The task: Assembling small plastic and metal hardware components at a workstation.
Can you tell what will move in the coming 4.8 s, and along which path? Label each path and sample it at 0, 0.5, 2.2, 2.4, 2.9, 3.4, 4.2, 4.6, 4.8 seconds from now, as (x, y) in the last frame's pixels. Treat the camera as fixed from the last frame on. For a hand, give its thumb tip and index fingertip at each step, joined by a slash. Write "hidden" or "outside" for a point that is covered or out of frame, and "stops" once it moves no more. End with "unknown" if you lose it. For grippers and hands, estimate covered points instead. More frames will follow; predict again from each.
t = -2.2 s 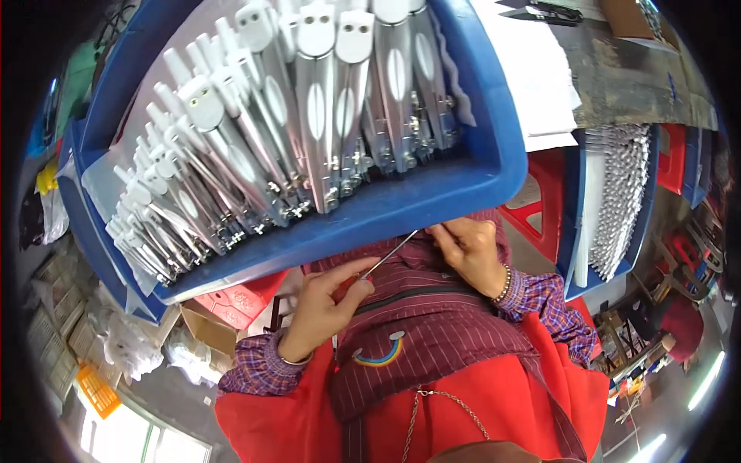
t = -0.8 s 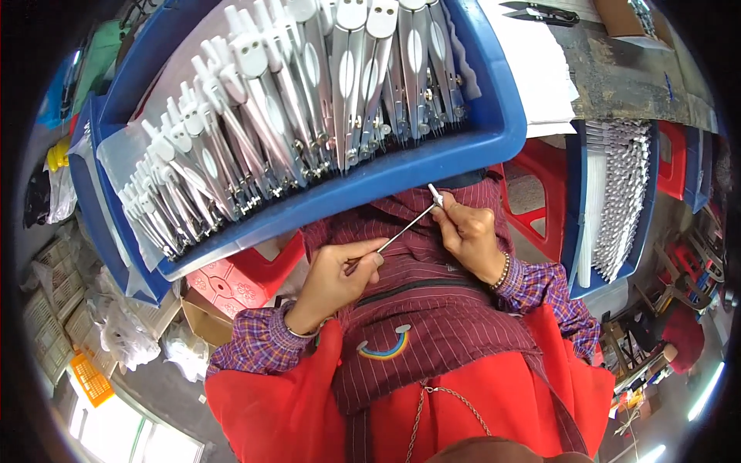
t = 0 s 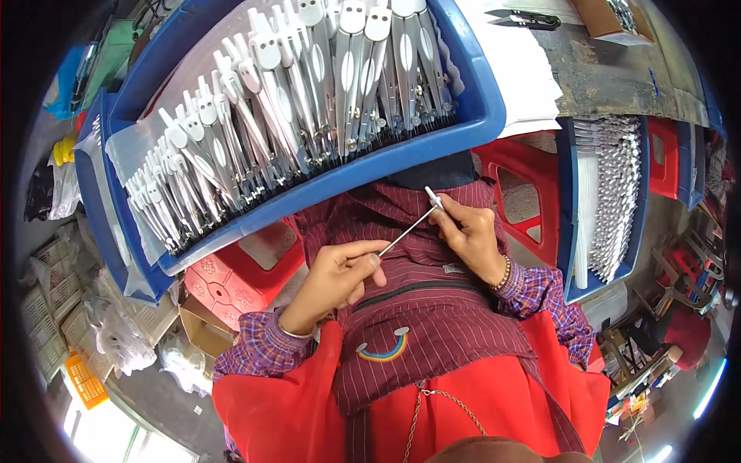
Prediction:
red-handled screwdriver: (386, 250) (387, 251) (407, 251) (409, 248) (408, 244) (407, 245) (410, 243) (407, 234) (409, 227)
silver drawing compass with white head: (438, 205) (439, 210) (576, 164) (574, 163) (581, 160) stops
left hand: (374, 258)/(388, 247) (378, 262)/(388, 252) (392, 271)/(403, 250) (393, 268)/(403, 247) (393, 260)/(403, 243) (390, 259)/(400, 241) (395, 259)/(404, 241) (394, 248)/(404, 232) (392, 245)/(402, 227)
right hand: (436, 212)/(434, 200) (433, 217)/(434, 202) (580, 157)/(575, 158) (581, 155)/(574, 163) (553, 252)/(554, 254) (560, 266)/(561, 265) (567, 263)/(566, 264) (594, 248)/(592, 239) (602, 246)/(592, 238)

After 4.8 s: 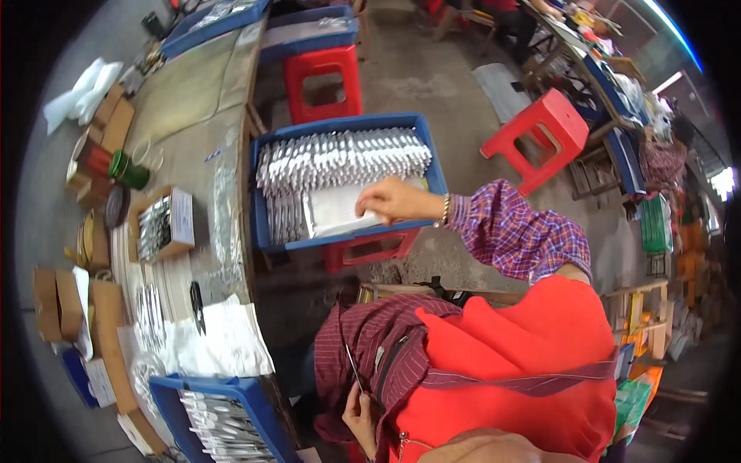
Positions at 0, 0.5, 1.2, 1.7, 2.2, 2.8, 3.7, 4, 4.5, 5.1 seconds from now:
red-handled screwdriver: (357, 377) (359, 378) (362, 379) (365, 377) (359, 378) (357, 397) (360, 402) (355, 400) (355, 408) (343, 413)
silver drawing compass with white head: hidden hidden (215, 391) (212, 383) (203, 392) (342, 336) (348, 344) (350, 344) (354, 349) (348, 357)
left hand: (366, 393)/(358, 381) (362, 391)/(349, 388) (379, 383)/(366, 381) (382, 383)/(369, 380) (377, 385)/(362, 382) (370, 406)/(355, 397) (363, 412)/(363, 397) (364, 411)/(352, 399) (357, 418)/(357, 407) (344, 423)/(347, 413)
right hand: (363, 208)/(361, 216) (361, 265)/(337, 275) (191, 377)/(175, 387) (190, 380)/(183, 376) (206, 404)/(202, 400) (335, 352)/(331, 353) (344, 357)/(335, 353) (342, 359)/(336, 354) (343, 364)/(336, 360) (341, 368)/(337, 367)

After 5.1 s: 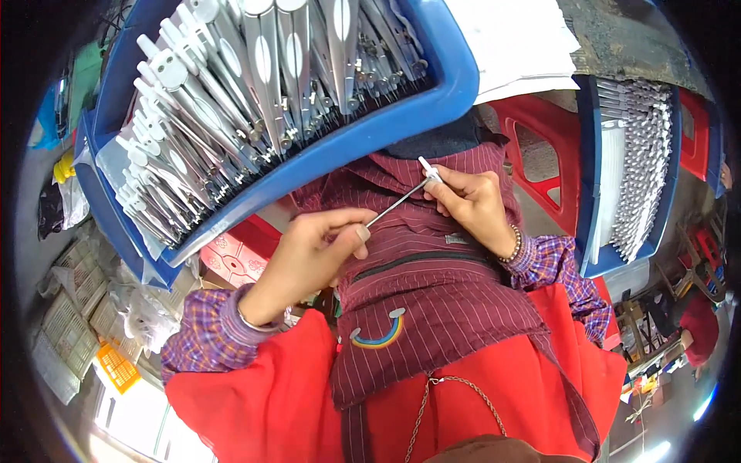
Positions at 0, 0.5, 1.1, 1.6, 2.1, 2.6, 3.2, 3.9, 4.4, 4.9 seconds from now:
red-handled screwdriver: (373, 221) (384, 213) (378, 220) (379, 216) (373, 224) (375, 222) (386, 213) (372, 206) (422, 178) (412, 175)
silver drawing compass with white head: (435, 178) (430, 181) (428, 179) (429, 179) (430, 176) (430, 177) (424, 179) (452, 183) (447, 182) (443, 186)
left hand: (363, 234)/(371, 221) (368, 241)/(370, 216) (367, 235)/(377, 231) (368, 237)/(373, 217) (367, 244)/(374, 218) (370, 239)/(375, 215) (371, 245)/(378, 217) (369, 237)/(366, 213) (426, 208)/(421, 188) (431, 207)/(420, 184)
right hand: (432, 185)/(425, 172) (429, 187)/(425, 175) (427, 185)/(422, 175) (425, 186)/(426, 181) (430, 181)/(422, 177) (428, 184)/(423, 177) (425, 186)/(424, 179) (446, 187)/(430, 169) (445, 190)/(437, 167) (434, 203)/(426, 182)

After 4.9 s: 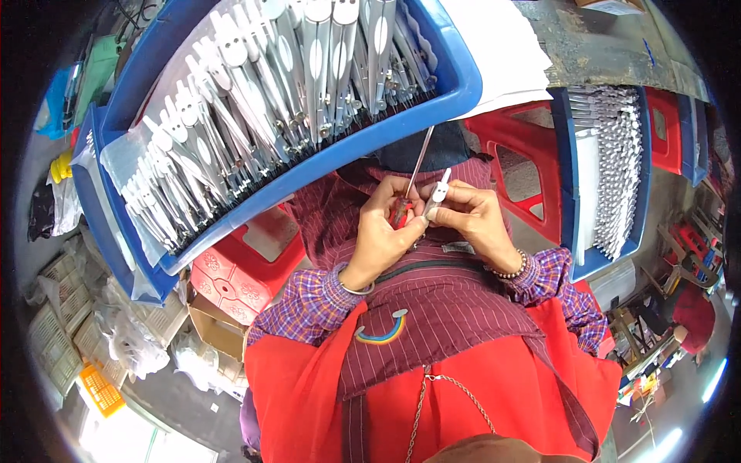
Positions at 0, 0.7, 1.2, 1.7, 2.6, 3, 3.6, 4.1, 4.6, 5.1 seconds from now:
red-handled screwdriver: (409, 189) (412, 179) (403, 205) (405, 210) (420, 212) (422, 213) (422, 216) (419, 212) (417, 212) (422, 205)
silver drawing compass with white head: (435, 200) (438, 200) (581, 164) (571, 130) hidden hidden hidden hidden hidden hidden
left hand: (427, 218)/(416, 197) (422, 213)/(416, 196) (418, 226)/(422, 224) (421, 242)/(422, 238) (436, 237)/(432, 240) (435, 238)/(432, 242) (434, 240)/(430, 243) (433, 237)/(428, 238) (431, 235)/(427, 237) (429, 234)/(430, 230)
right hand: (430, 213)/(422, 195) (437, 213)/(429, 197) (587, 159)/(580, 151) (581, 134)/(575, 135) (463, 227)/(463, 221) (448, 242)/(447, 232) (442, 243)/(446, 233) (463, 216)/(460, 215) (462, 432)/(426, 423) (458, 4)/outside

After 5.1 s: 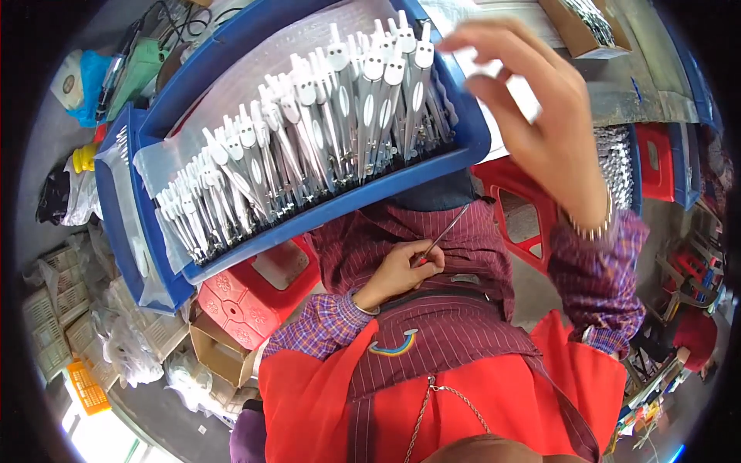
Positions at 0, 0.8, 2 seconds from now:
red-handled screwdriver: (434, 243) (426, 237) (419, 256)
silver drawing compass with white head: (418, 93) (434, 98) (481, 230)
left hand: (440, 269)/(440, 266) (441, 265)/(437, 261) (417, 282)/(423, 251)
right hand: (481, 75)/(453, 47) (464, 63)/(463, 44) (475, 227)/(465, 218)

